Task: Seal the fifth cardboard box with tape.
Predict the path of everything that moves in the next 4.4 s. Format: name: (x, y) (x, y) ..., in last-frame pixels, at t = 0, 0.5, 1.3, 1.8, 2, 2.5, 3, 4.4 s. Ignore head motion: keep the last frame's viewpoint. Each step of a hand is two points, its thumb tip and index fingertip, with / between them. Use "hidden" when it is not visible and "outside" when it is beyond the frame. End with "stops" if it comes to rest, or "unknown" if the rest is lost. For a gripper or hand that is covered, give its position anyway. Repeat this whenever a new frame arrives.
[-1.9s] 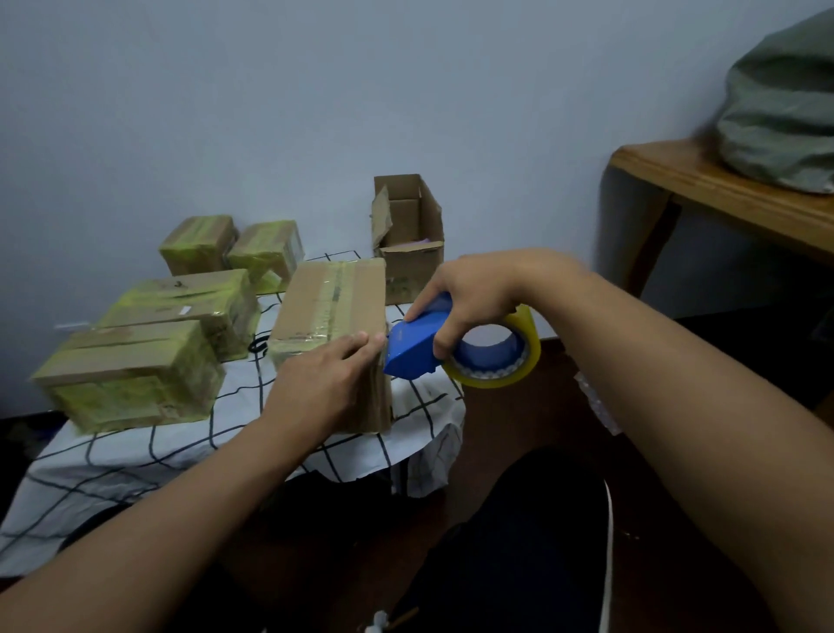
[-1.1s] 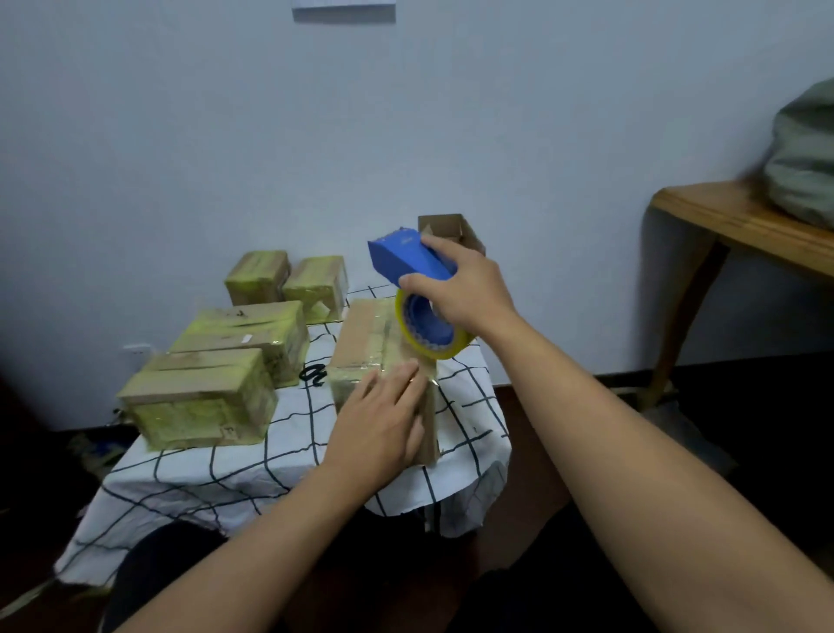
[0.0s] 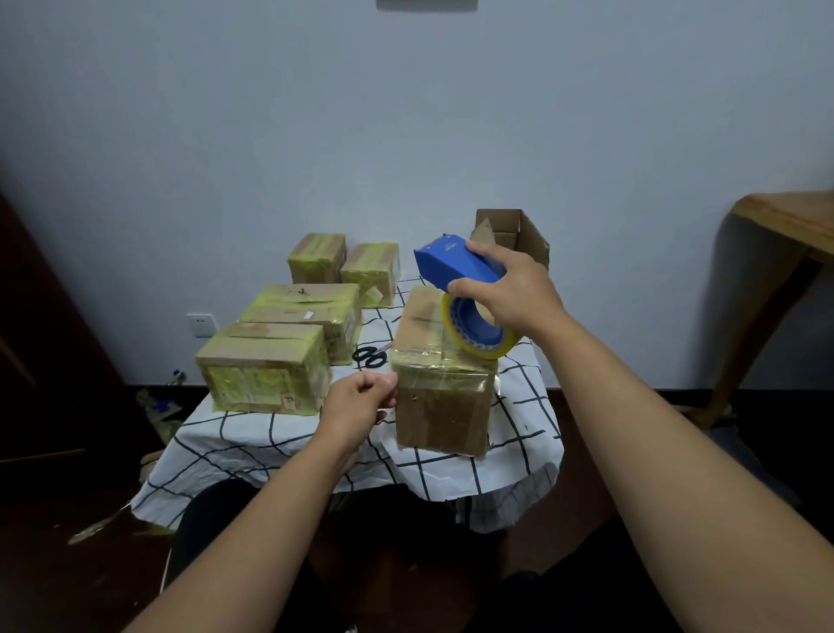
left hand: (392, 375)/(396, 390) (395, 370)/(382, 381) (390, 368)/(390, 336) (383, 370)/(381, 364) (407, 392)/(391, 362) (408, 364)/(401, 343) (423, 365)/(416, 363) (457, 375)/(439, 366)

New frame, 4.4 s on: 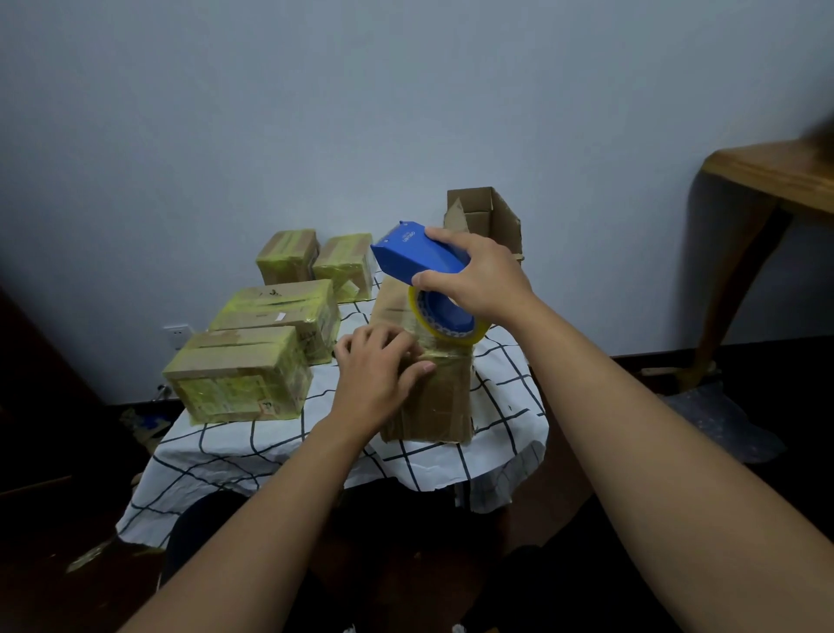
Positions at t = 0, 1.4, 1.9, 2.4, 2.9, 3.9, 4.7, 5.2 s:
blue tape dispenser with yellow tape roll: (427, 274) (459, 260) (457, 261) (446, 263) stops
left hand: (431, 364)/(414, 356) (463, 358)/(438, 359) (469, 366)/(443, 359) (468, 359)/(461, 357) (389, 368)/(378, 349) (384, 360)/(386, 355) (441, 357)/(437, 354) (466, 365)/(462, 354)
right hand: (413, 271)/(426, 225) (443, 254)/(465, 211) (444, 255)/(466, 222) (431, 257)/(454, 226) (427, 258)/(448, 223) (432, 260)/(454, 223) stops

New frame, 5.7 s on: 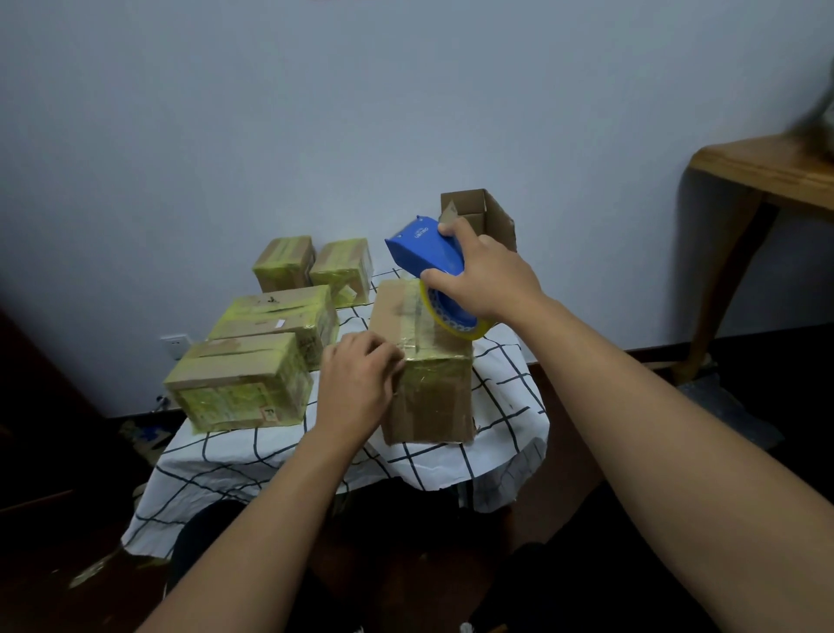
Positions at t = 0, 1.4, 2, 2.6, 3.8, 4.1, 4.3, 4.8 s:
blue tape dispenser with yellow tape roll: (437, 269) (503, 227) (476, 227) (513, 225) (470, 278) (458, 304) (455, 316) (445, 342)
left hand: (397, 362)/(394, 362) (478, 362)/(439, 345) (376, 353)/(395, 323) (426, 342)/(436, 331) (386, 350)/(402, 334) (385, 345)/(399, 330) (353, 310)/(378, 326) (373, 333)/(374, 339)
right hand: (426, 268)/(442, 226) (490, 212)/(521, 187) (460, 212)/(488, 176) (498, 214)/(532, 178) (450, 278)/(463, 225) (443, 302)/(439, 248) (444, 312)/(433, 258) (440, 342)/(421, 285)

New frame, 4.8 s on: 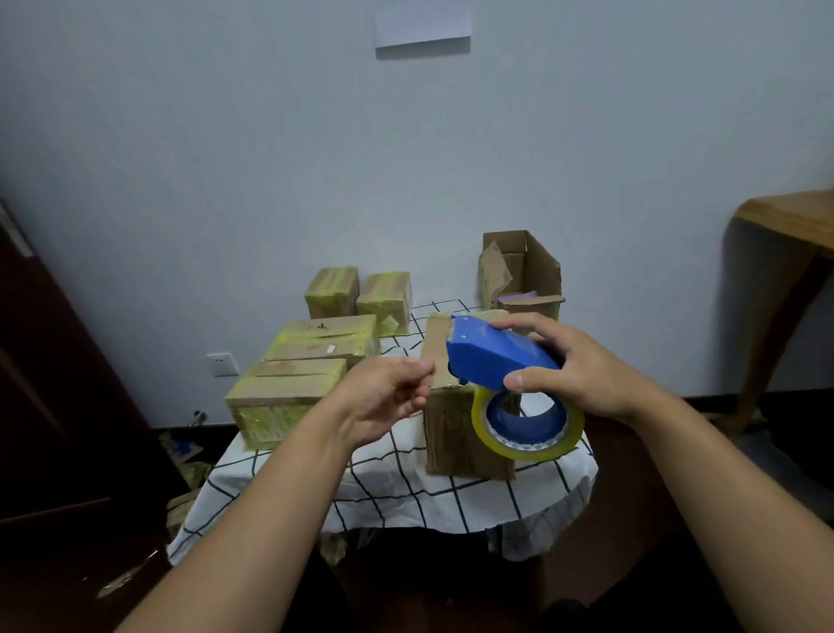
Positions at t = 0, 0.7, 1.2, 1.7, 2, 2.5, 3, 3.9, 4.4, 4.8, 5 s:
blue tape dispenser with yellow tape roll: (513, 381) (550, 382) (551, 379) (554, 377) (553, 378) (541, 378) (541, 384) (585, 397) (605, 415) (594, 414) (591, 407)
left hand: (435, 366)/(436, 373) (412, 382)/(406, 395) (420, 386)/(413, 396) (421, 379)/(400, 410) (446, 399)/(442, 368) (440, 417)/(453, 379) (470, 408)/(464, 389) (483, 410)/(488, 382) (467, 414)/(495, 376) (488, 412)/(504, 378) (487, 409)/(502, 378)
right hand: (510, 381)/(489, 325) (530, 392)/(506, 342) (528, 385)/(499, 338) (532, 383)/(504, 337) (532, 381)/(504, 336) (523, 383)/(500, 335) (527, 389)/(507, 337) (574, 402)/(558, 349) (595, 422)/(578, 368) (580, 421)/(546, 370) (575, 414)/(535, 370)

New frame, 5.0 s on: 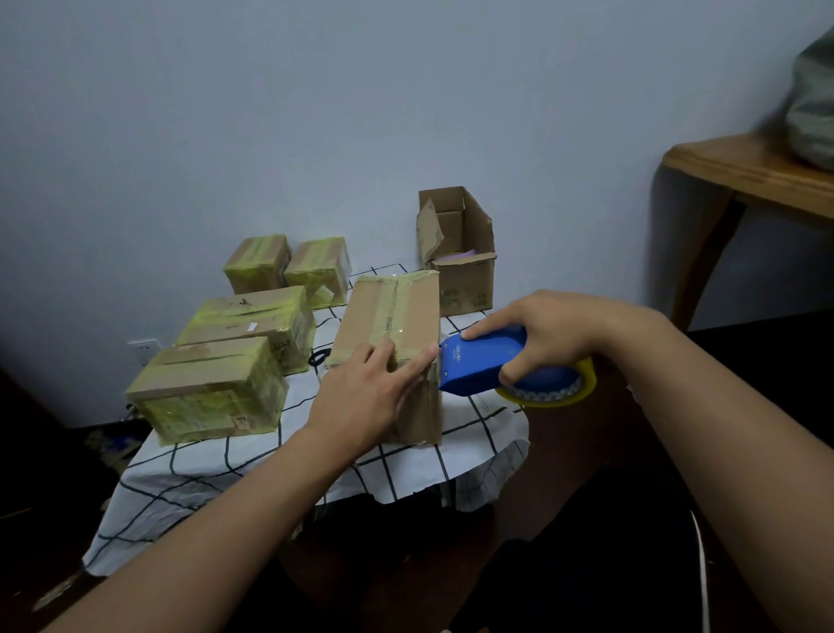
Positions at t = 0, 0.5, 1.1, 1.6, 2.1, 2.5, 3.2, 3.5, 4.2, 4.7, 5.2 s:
blue tape dispenser with yellow tape roll: (511, 365) (521, 336) (406, 268) stops
left hand: (408, 377)/(425, 343) (424, 386)/(426, 342) (404, 411)/(399, 349) (340, 360)/(331, 337) (339, 367)/(334, 348) (322, 356)/(332, 382) (339, 374)/(342, 387) (337, 373)/(339, 385) (335, 393)/(330, 405) (371, 390)/(343, 360) (360, 380)/(331, 350)
right hand: (494, 374)/(456, 332) (496, 334)/(489, 288) (391, 266)/(409, 215) (396, 264)/(412, 213) stops

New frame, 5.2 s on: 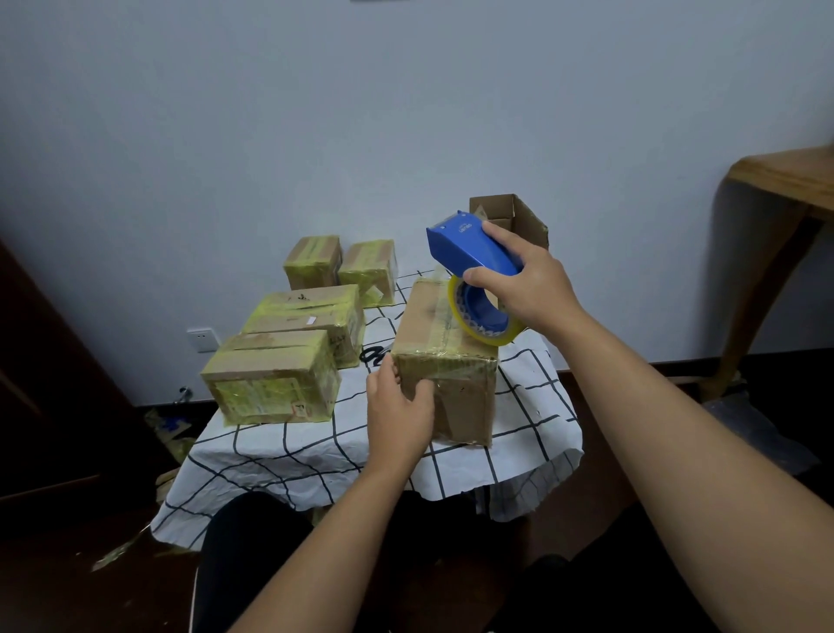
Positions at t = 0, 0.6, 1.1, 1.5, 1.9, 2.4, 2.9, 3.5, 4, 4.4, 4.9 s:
left hand: (421, 377)/(393, 346) (408, 351)/(409, 352) (421, 372)/(414, 353) (430, 368)/(415, 354) (437, 361)/(410, 354) (446, 375)/(410, 354) (451, 357)/(412, 355) (465, 367)/(412, 353) (478, 362)/(423, 350) (475, 368)/(428, 350) (495, 354)/(465, 361)

